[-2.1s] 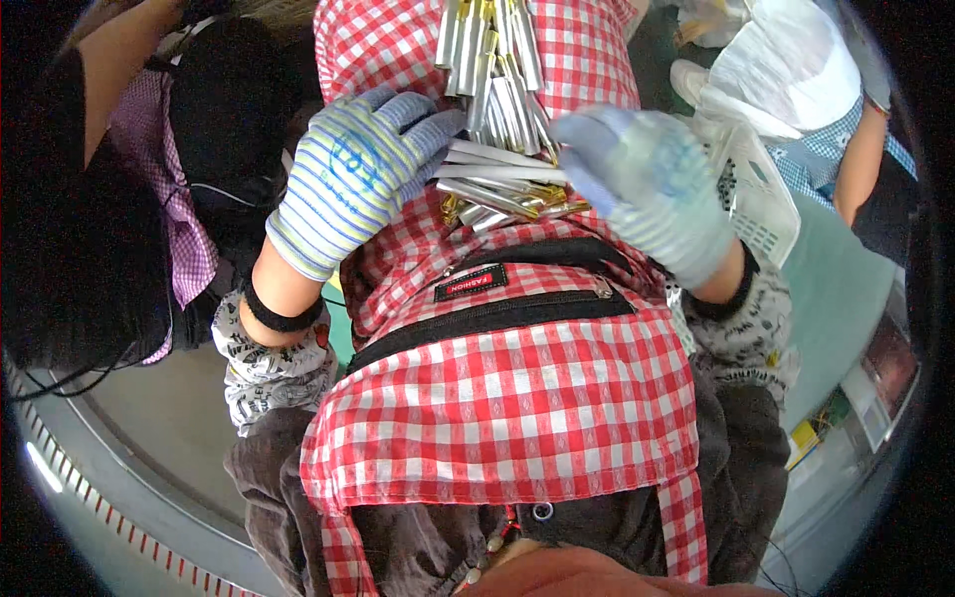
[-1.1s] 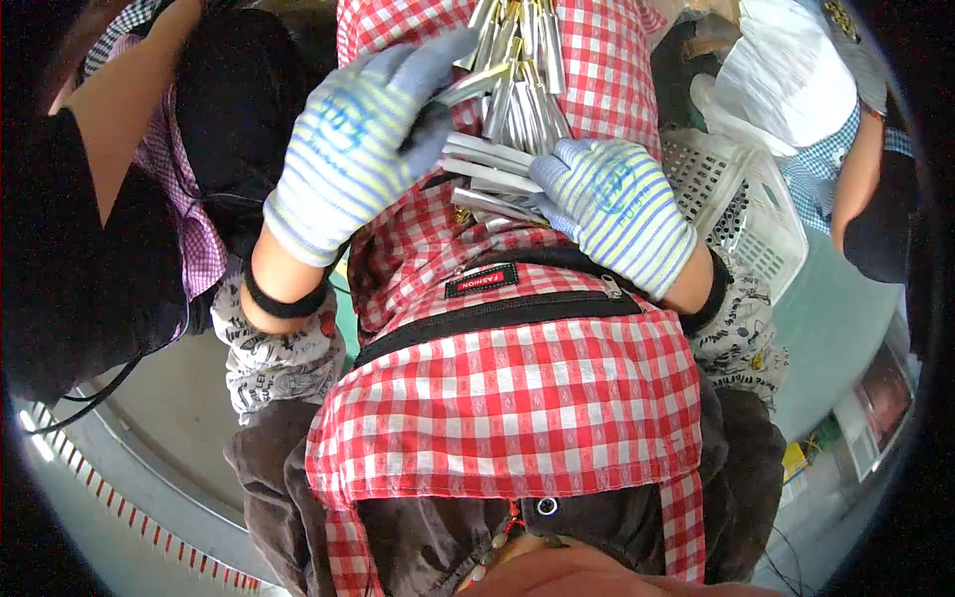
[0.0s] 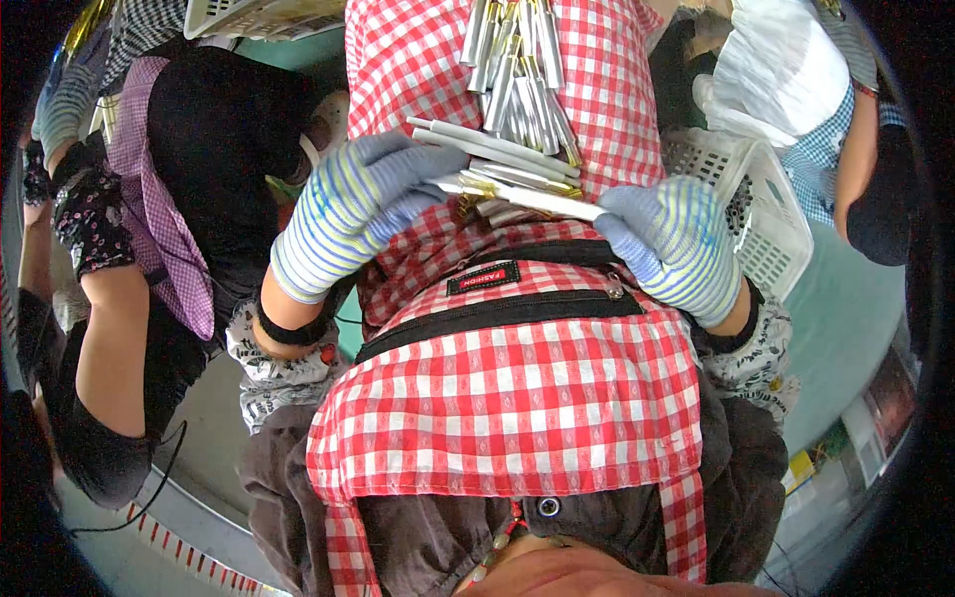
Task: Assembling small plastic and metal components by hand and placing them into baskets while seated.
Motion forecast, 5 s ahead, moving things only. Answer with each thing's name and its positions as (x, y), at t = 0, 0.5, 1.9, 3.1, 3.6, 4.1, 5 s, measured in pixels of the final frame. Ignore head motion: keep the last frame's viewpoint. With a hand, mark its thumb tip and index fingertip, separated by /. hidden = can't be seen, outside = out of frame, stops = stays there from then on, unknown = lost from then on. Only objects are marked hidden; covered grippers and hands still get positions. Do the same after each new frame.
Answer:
silver cap with gold collar: (460, 185) (484, 194) hidden hidden hidden hidden hidden
white plastic tube: (492, 154) (492, 154) (492, 154) (556, 187) (572, 223) (618, 243) hidden
silver cap with gold collar: hidden hidden hidden (450, 183) (484, 211) (555, 236) hidden
left hand: (440, 206)/(451, 154) (450, 213)/(476, 173) (426, 130)/(459, 91) (404, 197)/(429, 152) (453, 230)/(481, 183) (501, 246)/(546, 203) (399, 167)/(431, 134)
right hand: (594, 227)/(609, 208) (588, 226)/(599, 212) (676, 205)/(674, 196) (601, 216)/(593, 181) (582, 239)/(576, 215) (611, 256)/(604, 232) (676, 307)/(681, 302)

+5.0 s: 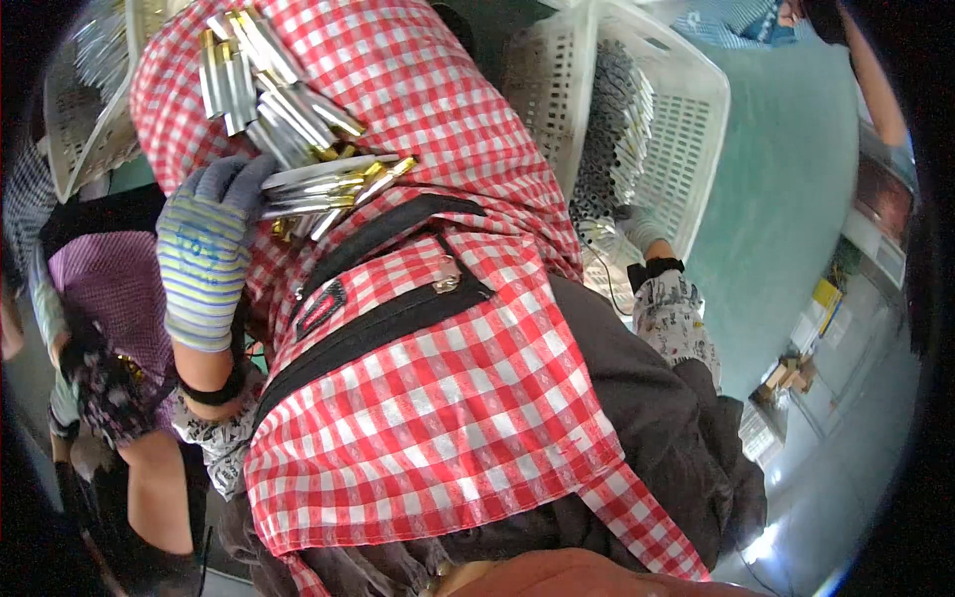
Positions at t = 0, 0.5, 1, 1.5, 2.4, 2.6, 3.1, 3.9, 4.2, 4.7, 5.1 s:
white plastic tube: (328, 167) (425, 170) (507, 125) (506, 179) (503, 222) (485, 197) (468, 216) (454, 205) (468, 196) (654, 135) hidden
silver cap with gold collar: hidden hidden hidden (346, 197) (357, 224) (356, 225) (347, 227) (361, 228) (374, 224) hidden hidden
pile of silver and gold caps: (278, 101) (278, 101) (278, 101) (278, 101) (278, 101) (278, 101) (278, 101) (278, 101) (278, 101) (278, 101) (302, 122)
left hand: (243, 198)/(259, 153) (322, 205)/(343, 157) (348, 204)/(353, 151) (337, 225)/(331, 168) (342, 246)/(340, 188) (344, 248)/(343, 190) (339, 246)/(339, 191) (328, 237)/(326, 192) (360, 254)/(354, 197) (213, 160)/(208, 95) (276, 62)/(271, 9)
right hand: (616, 221)/(621, 214) (446, 168)/(434, 131) (523, 133)/(512, 112) (552, 169)/(503, 150) (664, 190)/(499, 196) (646, 149)/(541, 177) (601, 235)/(520, 215) (469, 206)/(467, 210) (485, 212)/(480, 187) (681, 151)/(678, 137) (652, 232)/(651, 229)

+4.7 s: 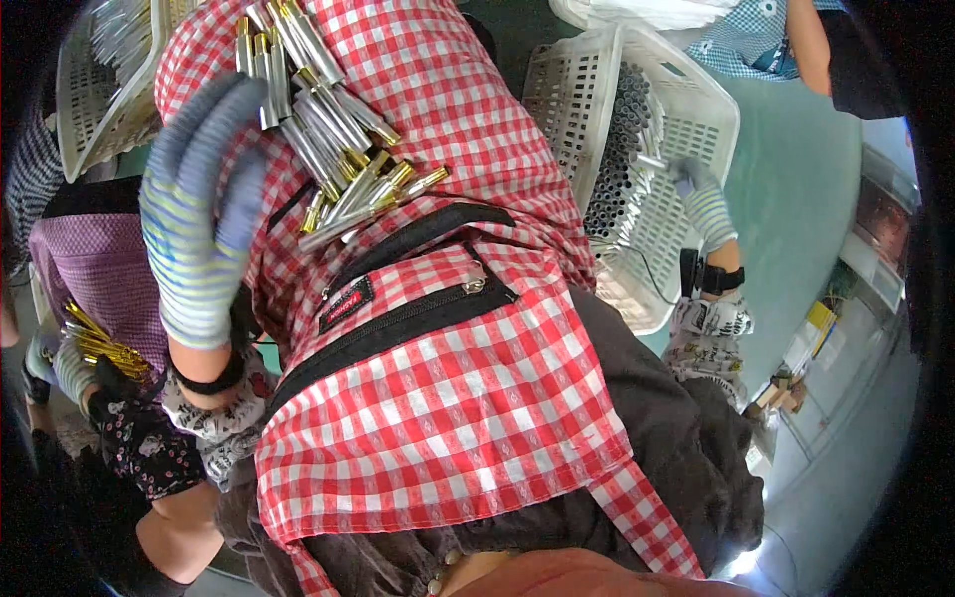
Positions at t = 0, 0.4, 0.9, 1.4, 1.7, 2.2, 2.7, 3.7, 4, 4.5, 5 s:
pile of silver and gold caps: (313, 107) (326, 130) (348, 162) (391, 203) (382, 226) (368, 264) (341, 300) hidden hidden hidden hidden
left hand: (251, 152)/(257, 90) (309, 71)/(308, 20) (326, 154)/(329, 110) (369, 225)/(382, 154) (398, 258)/(444, 223) (384, 360)/(435, 318) (369, 375)/(410, 346) (68, 374)/(59, 354) (403, 360)/(456, 276) (414, 360)/(472, 283) (424, 350)/(477, 281)
right hand: (677, 177)/(674, 164) (648, 257)/(647, 254) (626, 123)/(623, 112) outside outside outside outside (533, 7)/(537, 10) (529, 8)/(528, 12) (525, 8)/(508, 17) outside/(549, 0)

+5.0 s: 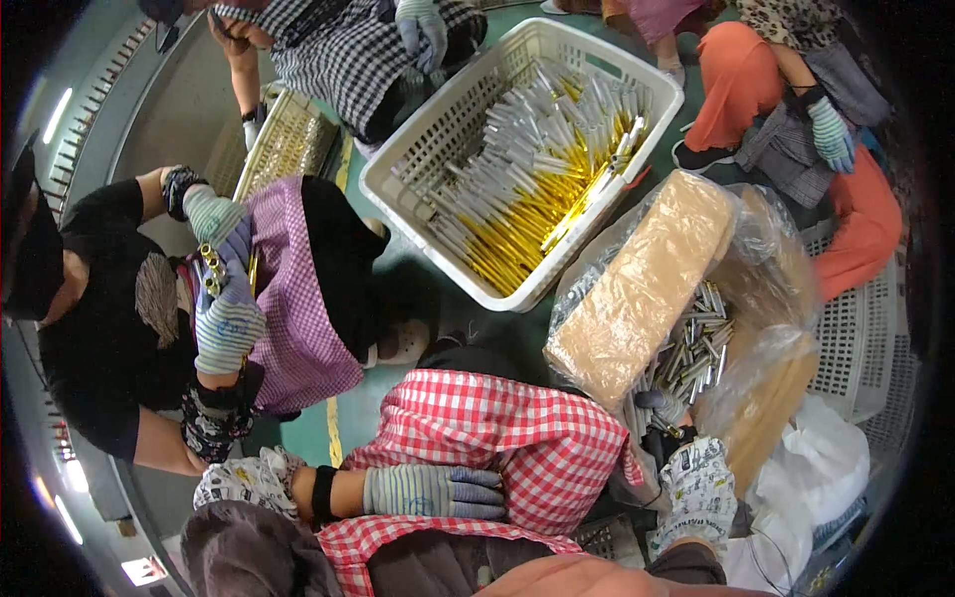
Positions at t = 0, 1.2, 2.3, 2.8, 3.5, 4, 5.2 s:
pile of silver and gold caps: hidden (468, 530) (429, 531) stops
bunch of white plastic tubes: hidden (749, 403) (382, 557) (381, 575) (388, 565) (353, 579) (353, 579)
silver cap with gold collar: hidden hidden hidden outside outside hidden (346, 506)
left hand: (457, 521)/(502, 509) (459, 514)/(489, 508) (399, 502)/(437, 496) (366, 512)/(393, 509) (355, 499)/(377, 501) outside (343, 540)/(373, 523)
right hand: (648, 394)/(633, 387) (757, 399)/(736, 375) (396, 547)/(409, 495) (448, 539)/(437, 519) (525, 564)/(528, 554) (558, 555)/(571, 537) (473, 573)/(505, 557)

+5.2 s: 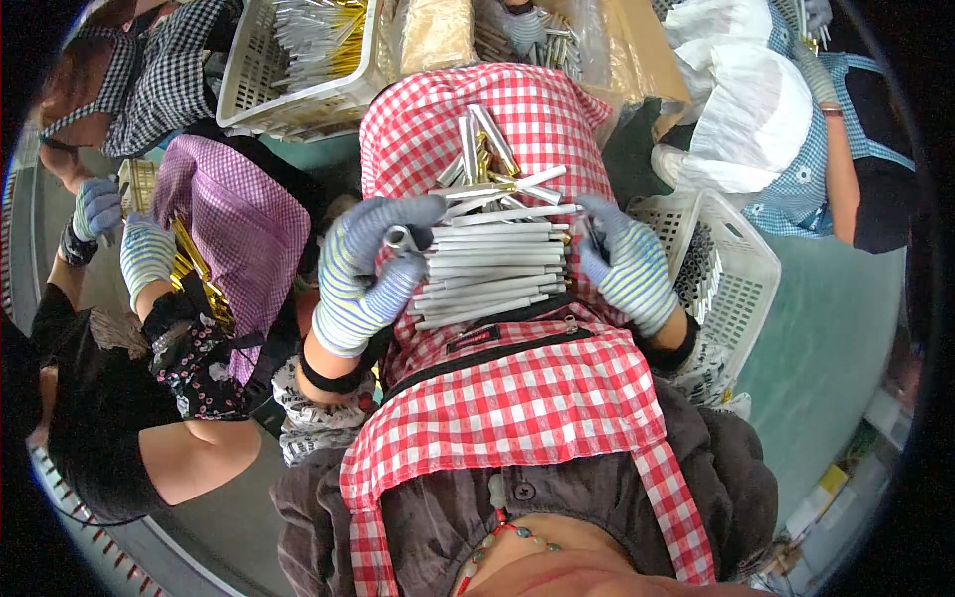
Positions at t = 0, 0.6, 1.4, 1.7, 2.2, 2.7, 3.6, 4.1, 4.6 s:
silver cap with gold collar: (400, 239) (389, 194) (448, 211) (429, 215) (377, 196) (337, 179) (440, 272) (460, 283) hidden
white plastic tube: hidden hidden (511, 243) (542, 218) (525, 219) (486, 191) (525, 267) (525, 280) (549, 269)
left hand: (425, 259)/(427, 207) (391, 215)/(394, 168) (446, 233)/(457, 186) (428, 235)/(441, 194) (354, 202)/(351, 171) (285, 181)/(291, 149) (432, 295)/(443, 242) (432, 295)/(457, 250) (510, 297)/(539, 252)
right hand: (582, 241)/(584, 198) (529, 166)/(516, 134) (594, 229)/(584, 202) (611, 208)/(594, 196) (592, 218)/(577, 216) (560, 200)/(544, 195) (570, 279)/(568, 257) (550, 286)/(556, 299) (569, 290)/(566, 271)

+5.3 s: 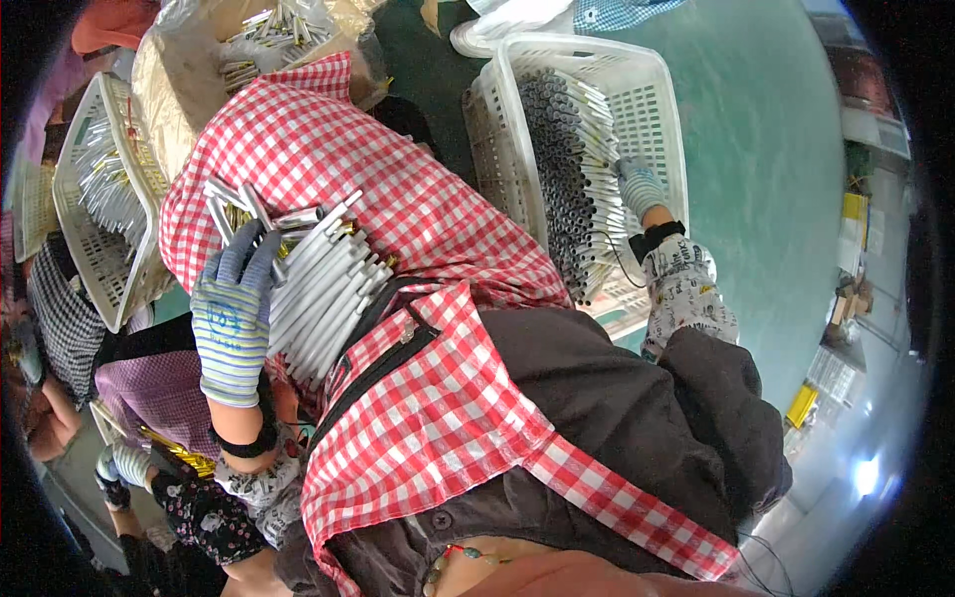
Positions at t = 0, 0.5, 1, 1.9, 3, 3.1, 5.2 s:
silver cap with gold collar: hidden hidden (193, 336) (176, 302) (203, 328) (211, 326) hidden
white plastic tube: hidden hidden hidden (212, 232) (286, 260) (286, 258) hidden
left hand: (258, 278)/(271, 234) (280, 290)/(279, 260) (207, 341)/(189, 321) (180, 324)/(155, 281) (197, 342)/(186, 312) (214, 346)/(203, 311) (289, 287)/(285, 255)
right hand: (620, 173)/(619, 167) (608, 172)/(610, 166) (309, 237)/(286, 229) (238, 207)/(223, 181) (319, 248)/(303, 231) (318, 250)/(306, 232) (610, 163)/(611, 159)

